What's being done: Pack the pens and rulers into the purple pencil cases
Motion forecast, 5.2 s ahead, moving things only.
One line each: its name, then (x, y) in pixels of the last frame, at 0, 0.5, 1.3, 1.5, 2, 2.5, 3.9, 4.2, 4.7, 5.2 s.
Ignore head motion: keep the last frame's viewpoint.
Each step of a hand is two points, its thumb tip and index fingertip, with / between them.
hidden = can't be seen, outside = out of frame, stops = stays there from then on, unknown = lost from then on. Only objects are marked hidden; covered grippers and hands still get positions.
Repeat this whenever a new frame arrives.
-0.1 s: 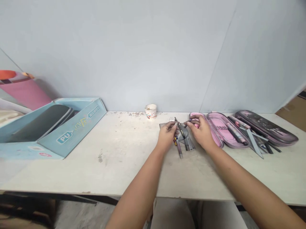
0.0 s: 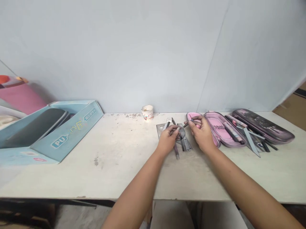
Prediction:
white and pink mechanical pencil: (176, 149) (176, 149) (176, 147) (180, 142) (191, 129) (196, 128) outside outside outside outside
pink-capped pen: (191, 123) (183, 127) hidden hidden hidden hidden outside hidden hidden hidden
left hand: (180, 130)/(180, 129) (181, 134)/(183, 131) (173, 129)/(173, 126) (175, 130)/(175, 127) (179, 134)/(182, 132) (189, 132)/(189, 129) outside outside outside outside
right hand: (190, 122)/(192, 119) (183, 132)/(182, 122) (178, 154)/(177, 143) (187, 146)/(185, 140) (204, 126)/(198, 126) (205, 128)/(201, 127) outside outside outside outside

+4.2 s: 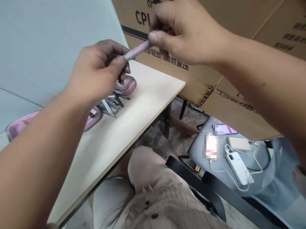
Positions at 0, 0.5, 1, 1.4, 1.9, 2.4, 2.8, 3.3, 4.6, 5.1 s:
white and pink mechanical pencil: (134, 53) (103, 60) outside (13, 99) (78, 126) (97, 119) (125, 67) (115, 49) hidden (81, 131)
pink-capped pen: hidden hidden hidden hidden (85, 80) (99, 99) (116, 22) (116, 15) (87, 122) (93, 121)
left hand: (125, 62)/(133, 58) (90, 66)/(106, 61) outside/(13, 46) (41, 98)/(56, 111) (87, 129)/(90, 137) (104, 118)/(106, 128) (130, 69)/(135, 85) (121, 56)/(129, 75) (63, 145)/(67, 136) outside
right hand: (151, 37)/(152, 48) (128, 52)/(138, 63) (77, 70)/(97, 87) (98, 113)/(91, 109) (70, 84)/(71, 74) (87, 99)/(88, 92) (115, 40)/(111, 39) (103, 21)/(114, 43) (75, 123)/(88, 114) outside

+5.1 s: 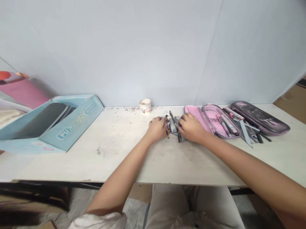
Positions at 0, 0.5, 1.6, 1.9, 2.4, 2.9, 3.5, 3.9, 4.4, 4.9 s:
short red pencil: (169, 128) (169, 128) (169, 128) (169, 128) (169, 128) (174, 127) (182, 124) (190, 117) (187, 119) (186, 123)
small white pencil sharpener: (167, 114) (167, 114) (167, 114) (167, 114) (167, 114) (167, 114) (167, 114) (166, 112) (169, 114) (179, 120)
left hand: (167, 124)/(169, 122) (165, 130)/(167, 127) (223, 115)/(225, 117) (209, 116)/(211, 118) (164, 121)/(167, 123) (164, 125)/(166, 124) (169, 121)/(170, 124) (170, 112)/(165, 110) (167, 112)/(172, 111) (177, 117)/(181, 119)
right hand: (179, 126)/(180, 124) (168, 132)/(172, 128) (233, 129)/(235, 129) (227, 128)/(229, 128) (179, 127)/(180, 126) (167, 126)/(171, 124) (189, 127)/(184, 124) (195, 120)/(191, 118) (191, 122)/(189, 121) (188, 125)/(186, 123)

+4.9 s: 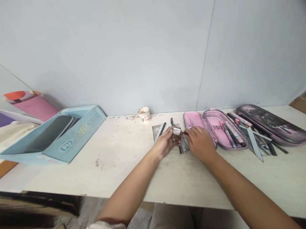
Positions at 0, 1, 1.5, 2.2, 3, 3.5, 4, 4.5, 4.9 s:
short red pencil: (185, 134) (184, 137) (186, 137) (182, 136) (189, 131) (185, 131) (211, 128) (224, 132) (233, 135)
small white pencil sharpener: (176, 131) (176, 135) (178, 134) (175, 135) (168, 130) (169, 132) (175, 132) (171, 133) (122, 136)
left hand: (174, 129)/(179, 130) (181, 135)/(182, 137) (183, 136)/(183, 137) (181, 136)/(181, 136) (173, 130)/(173, 131) (171, 129)/(173, 131) (179, 133)/(177, 133) (173, 135)/(174, 134) (128, 138)/(129, 137)
right hand: (187, 136)/(185, 134) (188, 141)/(188, 144) (188, 138)/(190, 145) (184, 138)/(186, 143) (188, 131)/(189, 136) (188, 136)/(180, 128) (212, 130)/(209, 122) (211, 122)/(210, 117) (150, 120)/(149, 116)

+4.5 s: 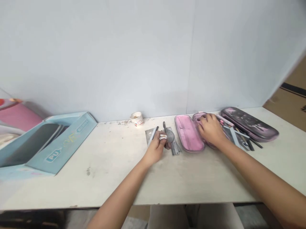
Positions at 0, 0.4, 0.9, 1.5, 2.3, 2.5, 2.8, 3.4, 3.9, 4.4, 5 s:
short red pencil: (211, 133) (220, 136) stops
short red pencil: (156, 145) (156, 145) (156, 145) (156, 145) (156, 145) (156, 145) (156, 145) (156, 145) (163, 136) (214, 129) (218, 137)
small white pencil sharpener: (163, 137) (119, 142) (116, 131) (115, 127) (179, 112) (199, 112) (202, 115) stops
small paper cup: (137, 119) (137, 119) (125, 135) (132, 124) (139, 118) stops
left hand: (166, 138)/(166, 137) (122, 144)/(123, 143) (114, 133)/(115, 128) (117, 129)/(120, 126) (180, 115)/(182, 110) (196, 116)/(198, 110) (198, 118)/(200, 113) (153, 134)/(156, 134) (166, 138)/(165, 141) (215, 133)/(215, 131) (181, 135)/(182, 133)
right hand: (199, 124)/(198, 120) (144, 125)/(143, 121) (127, 135)/(129, 135) (133, 125)/(136, 125) (181, 115)/(181, 112) (202, 112)/(200, 110) (206, 113)/(204, 113) (156, 141)/(160, 139) (166, 141)/(166, 137) (215, 133)/(217, 130) (185, 134)/(187, 131)

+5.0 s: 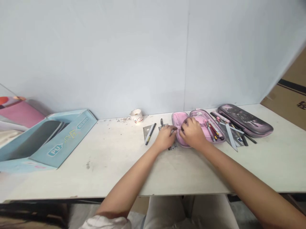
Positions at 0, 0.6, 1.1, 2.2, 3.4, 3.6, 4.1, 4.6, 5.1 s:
black pen: (162, 123) (159, 129) (180, 127) (181, 129) (202, 122) (203, 124) (200, 129) stops
flat black pencil lead case: (151, 134) (151, 134) (151, 134) (151, 134) (151, 134) (151, 134) (148, 133) (194, 119) (205, 126)
left hand: (176, 132)/(178, 130) (149, 133)/(152, 124) (171, 131)/(168, 129) (167, 134)/(170, 135) (185, 128)/(191, 119) (176, 131)/(177, 123) (148, 139)/(145, 139) (193, 134)/(194, 133) (194, 138)/(193, 133)
right hand: (180, 130)/(183, 128) (163, 132)/(166, 131) (190, 124)/(189, 126) (195, 129)/(191, 127) (209, 130)/(208, 125) (206, 130)/(208, 127) (161, 134)/(162, 133) (194, 123)/(195, 125) (207, 128)/(211, 127)

